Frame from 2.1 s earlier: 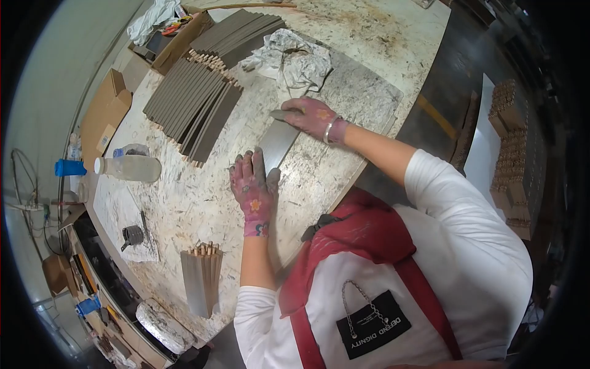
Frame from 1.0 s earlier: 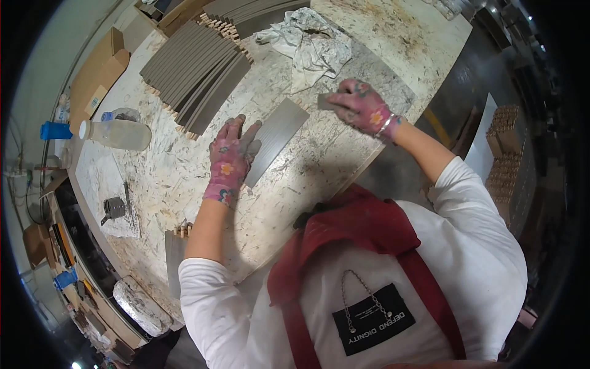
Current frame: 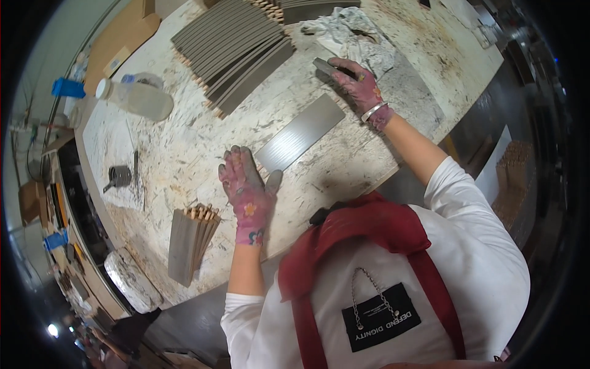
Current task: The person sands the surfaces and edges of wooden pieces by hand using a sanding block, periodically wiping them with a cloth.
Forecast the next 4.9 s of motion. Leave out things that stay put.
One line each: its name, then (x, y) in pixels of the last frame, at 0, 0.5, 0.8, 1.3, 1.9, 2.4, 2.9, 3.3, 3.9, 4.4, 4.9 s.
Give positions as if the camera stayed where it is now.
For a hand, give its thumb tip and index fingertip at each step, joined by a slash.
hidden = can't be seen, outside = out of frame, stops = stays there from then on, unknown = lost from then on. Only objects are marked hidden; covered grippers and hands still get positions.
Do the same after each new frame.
gray sanding block: (327, 68) (331, 72) (352, 79) (302, 90) (307, 121) (334, 106) (259, 157) (282, 105) (322, 72) (355, 97) (347, 111)
gray doweled wooden slat: (301, 134) (301, 133) (281, 129) (294, 126) (291, 147) (297, 140) (298, 141) (293, 143) (295, 141) (327, 172) (179, 244)
left hand: (277, 171)/(244, 148) (285, 168)/(269, 138) (253, 146)/(247, 128) (291, 155)/(282, 124) (321, 169)/(318, 145) (321, 167)/(320, 146) (322, 174)/(318, 158) (293, 162)/(274, 134) (263, 174)/(244, 149) (310, 188)/(308, 163) (189, 261)/(161, 244)
right hand: (330, 69)/(327, 62) (338, 77)/(335, 64) (363, 80)/(352, 73) (303, 91)/(301, 78) (309, 133)/(300, 119) (336, 113)/(330, 103) (274, 159)/(259, 159) (290, 109)/(286, 95) (324, 80)/(321, 69) (362, 109)/(354, 93) (355, 118)/(348, 101)

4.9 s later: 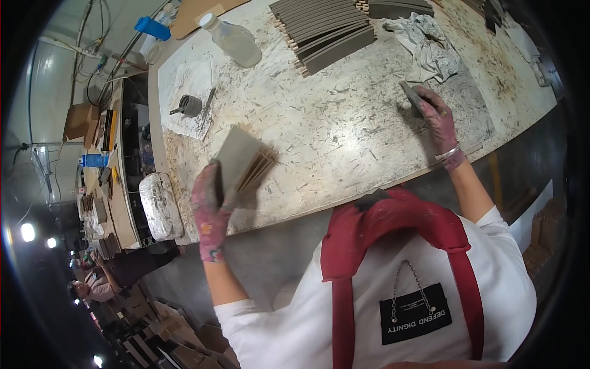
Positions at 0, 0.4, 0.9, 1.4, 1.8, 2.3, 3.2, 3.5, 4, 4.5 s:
gray sanding block: (411, 96) (403, 107) (415, 65) (399, 79) (408, 106) (328, 128) (332, 84) (333, 96) (369, 61) (397, 55)
gray doweled wooden slat: (341, 50) (341, 50) (343, 52) (367, 99) (368, 101) (363, 104) (359, 102) (362, 101) (355, 104) (364, 103)
left hand: (232, 189)/(214, 163) (241, 193)/(215, 163) (332, 81)/(326, 50) (346, 126)/(344, 97) (348, 125)/(347, 96) (386, 147)/(377, 129) (385, 140)/(375, 114) (369, 138)/(364, 115) (383, 119)/(376, 87) (340, 129)/(330, 95)
right hand: (417, 102)/(414, 89) (410, 114)/(406, 101) (418, 64)/(413, 63) (404, 82)/(403, 76) (409, 113)/(407, 104) (339, 133)/(325, 129) (331, 92)/(326, 84) (339, 101)/(335, 93) (374, 65)/(374, 60) (403, 58)/(399, 51)

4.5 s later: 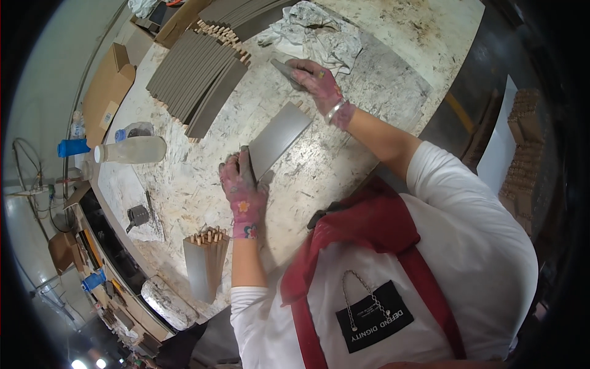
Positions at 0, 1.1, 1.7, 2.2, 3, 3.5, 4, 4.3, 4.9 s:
gray sanding block: (285, 71) (287, 132) (297, 97) (307, 94) (282, 130) (283, 129) (280, 131) (280, 131) (283, 125)
gray doweled wooden slat: (276, 141) (256, 140) (258, 139) (283, 160) (281, 165) (281, 167) stops
left hand: (268, 177)/(241, 152) (244, 145)/(239, 127) (243, 141)/(241, 127) (304, 169)/(290, 144) (257, 180)/(233, 168) (232, 184)/(233, 177) (240, 180)/(241, 175) (235, 176)/(237, 174) (238, 168)/(230, 161)
right hand: (292, 72)/(287, 63) (296, 142)/(285, 127) (306, 102)/(291, 102) (314, 102)/(308, 82) (288, 141)/(282, 119) (290, 138)/(282, 119) (289, 138)/(280, 119) (288, 140)/(280, 120) (288, 132)/(282, 113)

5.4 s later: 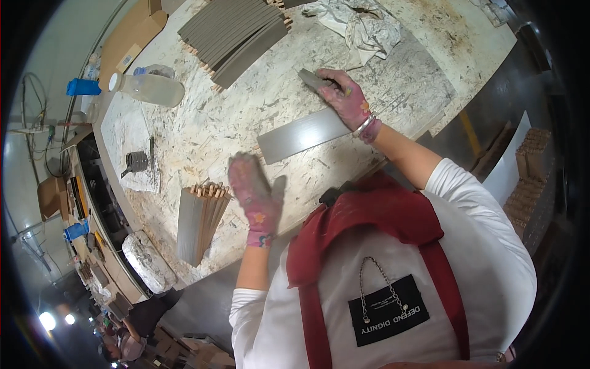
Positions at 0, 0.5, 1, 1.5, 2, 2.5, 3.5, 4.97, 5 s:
gray sanding block: (313, 81) (342, 61) (374, 71) (357, 76) (358, 90) (358, 86) (340, 82) (257, 96) (255, 91)
gray doweled wooden slat: (304, 134) (316, 128) (289, 106) (184, 214) (181, 216) (186, 227) stops
gray doweled wooden slat: (252, 54) (252, 54) (252, 54) (252, 54) (252, 54) (264, 57) (292, 87) (295, 103) (294, 102)
left hand: (283, 178)/(253, 154) (309, 166)/(290, 138) (302, 116)/(283, 86) (197, 230)/(163, 211) (199, 218)/(164, 197) (243, 89)/(232, 74) (287, 105)/(277, 81) (336, 114)/(322, 94) (338, 113)/(322, 91)
right hand: (318, 89)/(317, 73) (349, 63)/(344, 56) (384, 73)/(376, 66) (366, 72)/(357, 67) (365, 87)/(360, 79) (367, 83)/(358, 78) (341, 87)/(337, 75) (273, 105)/(260, 104) (269, 96)/(255, 94)

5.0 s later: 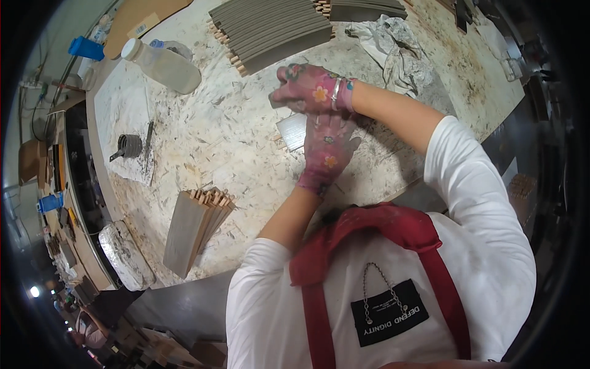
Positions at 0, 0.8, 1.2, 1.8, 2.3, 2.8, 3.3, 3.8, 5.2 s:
gray sanding block: (280, 98) (338, 78) (371, 111) (347, 76) (265, 130) (290, 82) (294, 68) (373, 77) (352, 126)
gray doweled wooden slat: (315, 118) (322, 106) (305, 116) (305, 117) (307, 118) (303, 122) (306, 118) (315, 111) (179, 228)
left hand: (358, 140)/(348, 114) (316, 128)/(310, 97) (331, 140)/(329, 110) (348, 145)/(338, 116) (349, 147)/(338, 126) (303, 150)/(279, 118) (291, 141)/(272, 111) (297, 137)/(281, 108) (189, 238)/(154, 208)
right hand: (294, 107)/(279, 101) (343, 84)/(345, 71) (377, 117)/(371, 101) (349, 79)/(341, 72) (278, 132)/(263, 132) (296, 93)/(295, 75) (296, 77)/(294, 64) (379, 85)/(376, 71) (358, 131)/(354, 114)

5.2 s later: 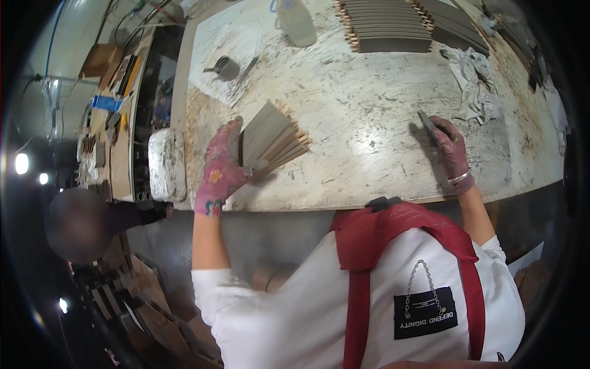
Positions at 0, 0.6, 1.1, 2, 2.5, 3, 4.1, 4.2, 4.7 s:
gray sanding block: (428, 125) (445, 124) (372, 118) (409, 125) (446, 132) (432, 113) (461, 100) (451, 84) (455, 113)
gray doweled wooden slat: (257, 137) (248, 145) (252, 144) (242, 147) stops
small bundle of gray wooden slats: (392, 42) (392, 42) (392, 42) (392, 42) (401, 44) (391, 49) (413, 92) (415, 91) (410, 93)
left hand: (253, 161)/(237, 116) (356, 121)/(351, 102) (240, 188)/(223, 174) (294, 132)/(291, 116) (375, 59)/(377, 32) (368, 64)/(377, 28) (399, 110)/(398, 68) (400, 109)/(401, 68) (404, 92)/(401, 71)
right hand: (432, 129)/(431, 117) (452, 122)/(444, 115) (384, 119)/(375, 108) (416, 128)/(407, 122) (455, 132)/(445, 127) (438, 116)/(429, 112) (467, 104)/(460, 100) (455, 87)/(451, 84) (453, 118)/(451, 105)

